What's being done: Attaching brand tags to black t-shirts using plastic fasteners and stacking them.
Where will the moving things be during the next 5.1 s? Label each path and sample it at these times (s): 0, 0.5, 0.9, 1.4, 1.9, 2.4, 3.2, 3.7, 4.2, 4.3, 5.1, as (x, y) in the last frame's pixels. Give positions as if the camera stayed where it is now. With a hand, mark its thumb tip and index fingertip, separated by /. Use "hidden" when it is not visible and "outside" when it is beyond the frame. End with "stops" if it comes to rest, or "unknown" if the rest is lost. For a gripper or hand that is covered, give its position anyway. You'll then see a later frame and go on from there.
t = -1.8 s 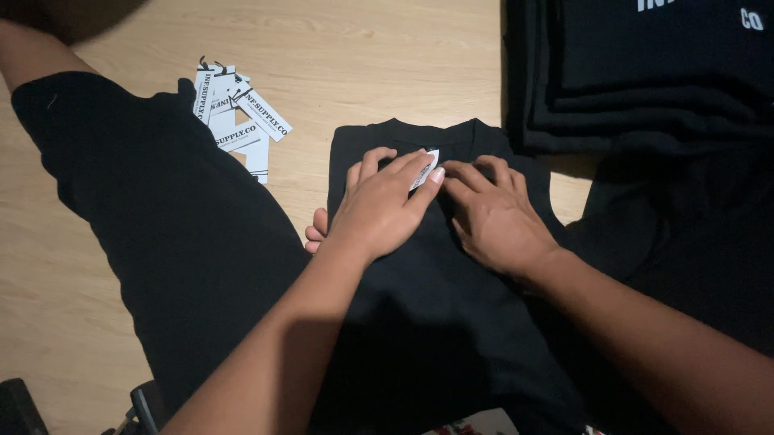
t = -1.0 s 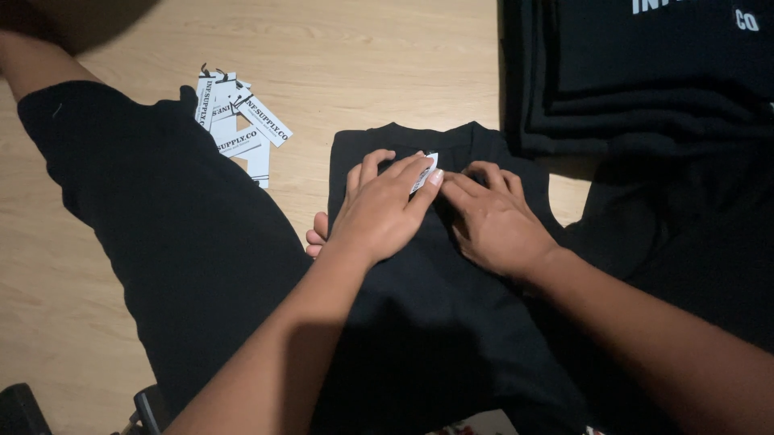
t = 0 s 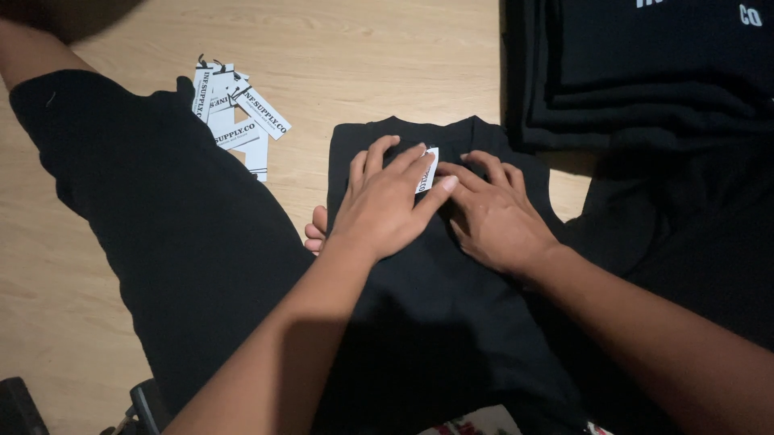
black t-shirt with small red and green logo: (441, 271) (441, 271) (441, 271) (441, 271) (436, 275) (433, 269) (433, 256) (673, 93) outside outside outside
white brand tag: (424, 176) (427, 178) (429, 181) (429, 184) (425, 186) (418, 183) (424, 158) outside outside outside outside
left hand: (447, 180)/(428, 160) (447, 181)/(430, 161) (455, 187)/(428, 160) (431, 191)/(429, 163) (364, 164)/(324, 144) (346, 151)/(322, 148) (334, 160)/(361, 136) outside outside outside outside
right hand: (460, 221)/(440, 196) (459, 221)/(444, 197) (458, 221)/(445, 200) (474, 205)/(456, 179) (505, 169)/(552, 154) (500, 168)/(520, 170) (530, 170)/(518, 135) outside outside outside outside

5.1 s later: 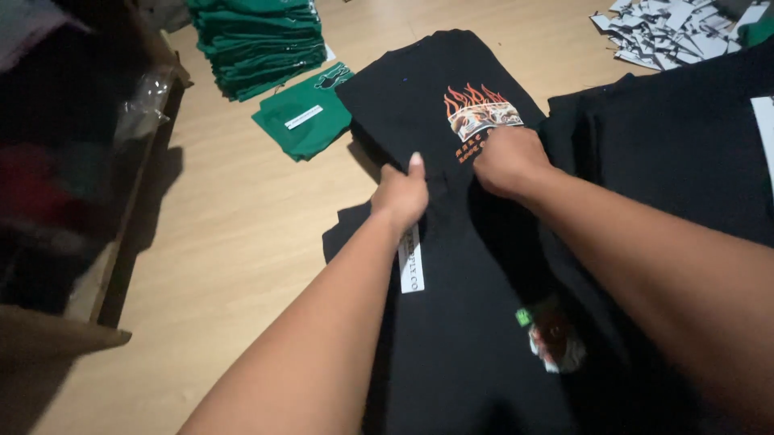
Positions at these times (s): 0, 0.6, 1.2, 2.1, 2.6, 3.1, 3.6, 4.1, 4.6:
folded black t-shirts with flame print: (435, 111) (433, 99) (437, 81) (397, 100) (290, 245) (222, 398) (236, 417) outside outside
left hand: (418, 159)/(391, 171) (431, 136)/(415, 172) (427, 111)/(428, 146) (349, 116)/(359, 121) (231, 309)/(252, 277) (147, 420)/(226, 426) (172, 433)/outside outside (235, 395)/(218, 364)
right hand: (485, 154)/(492, 154) (459, 159)/(466, 165) (482, 111)/(492, 130) (460, 83)/(462, 109) (362, 222)/(361, 217) (368, 356)/(353, 364) (286, 422)/(370, 391) outside/(414, 389) (297, 434)/(280, 364)

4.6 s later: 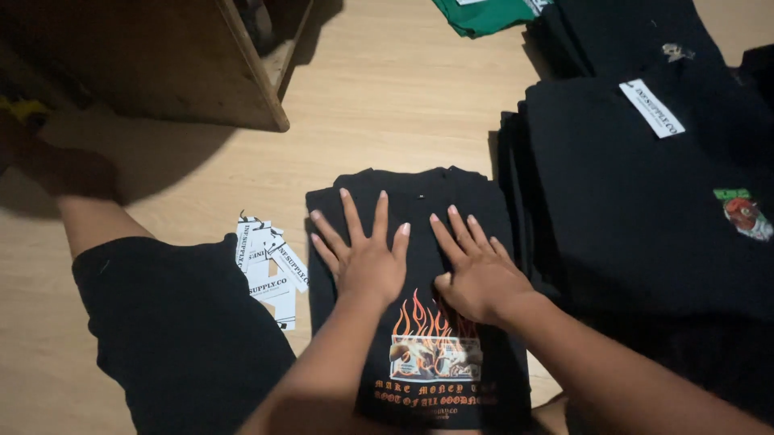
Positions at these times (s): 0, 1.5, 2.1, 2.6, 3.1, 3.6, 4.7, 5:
white brand tag: hidden (361, 266) (417, 288) (417, 293) (401, 271) (324, 260) (339, 270) (339, 270)
left hand: (402, 224)/(380, 199) (353, 247)/(347, 227) (429, 263)/(423, 250) (432, 273)/(426, 259) (399, 263)/(408, 250) (339, 235)/(332, 243) (411, 214)/(421, 206) (413, 191)/(413, 194)
right hand: (449, 274)/(437, 217) (436, 285)/(434, 232) (434, 265)/(431, 257) (446, 247)/(446, 251) (484, 236)/(477, 239) (484, 237)/(476, 241) (451, 236)/(450, 230) (436, 207)/(437, 189)

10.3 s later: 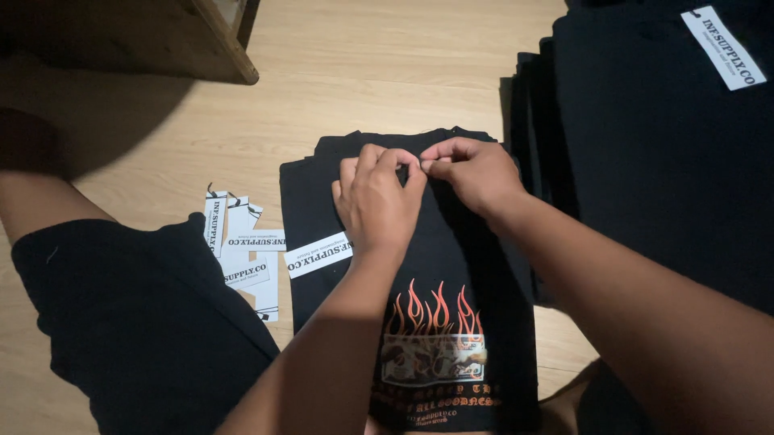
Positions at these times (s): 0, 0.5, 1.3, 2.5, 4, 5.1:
white brand tag: (322, 254) (322, 254) (330, 247) (404, 225) (394, 214) (401, 212)
left hand: (410, 169)/(411, 170) (414, 169)/(415, 168) (410, 174)/(404, 180) (429, 246)/(406, 193) (406, 233)/(406, 193) (412, 235)/(413, 198)
right hand: (430, 170)/(429, 165) (430, 169)/(428, 165) (491, 138)/(481, 138) (447, 216)/(461, 198) (426, 234)/(438, 189) (420, 232)/(430, 224)

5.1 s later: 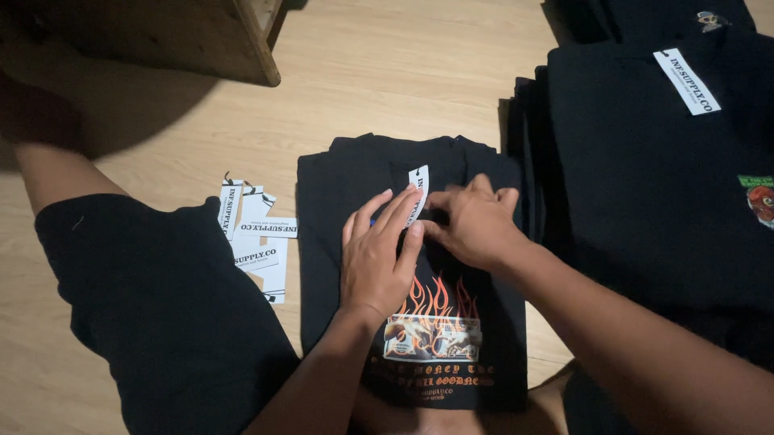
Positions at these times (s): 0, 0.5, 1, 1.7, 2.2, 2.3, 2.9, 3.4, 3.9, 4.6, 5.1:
folded black t-shirts with flame print: (412, 274) (412, 274) (412, 274) (412, 274) (412, 274) (412, 274) (415, 263) (422, 259) (428, 239) (411, 256) (408, 258)
white brand tag: (415, 199) (414, 197) (414, 197) (417, 202) (420, 204) (420, 204) (417, 195) (422, 197) (418, 171) (415, 190) (414, 193)
left hand: (420, 225)/(422, 193) (417, 223)/(419, 191) (416, 224)/(419, 189) (425, 231)/(418, 201) (403, 238)/(380, 200) (395, 249)/(373, 213) (345, 265)/(301, 261) (340, 286)/(307, 270) (350, 283)/(325, 271) (310, 287)/(313, 276) (342, 271)/(296, 257)
right hand: (424, 227)/(433, 221) (426, 235)/(434, 186) (420, 234)/(430, 189) (433, 241)/(442, 185) (442, 261)/(462, 206) (448, 279)/(472, 234) (477, 283)/(527, 265) (486, 280)/(526, 269) (478, 267)/(519, 265) (485, 263)/(520, 259) (495, 263)/(523, 258)

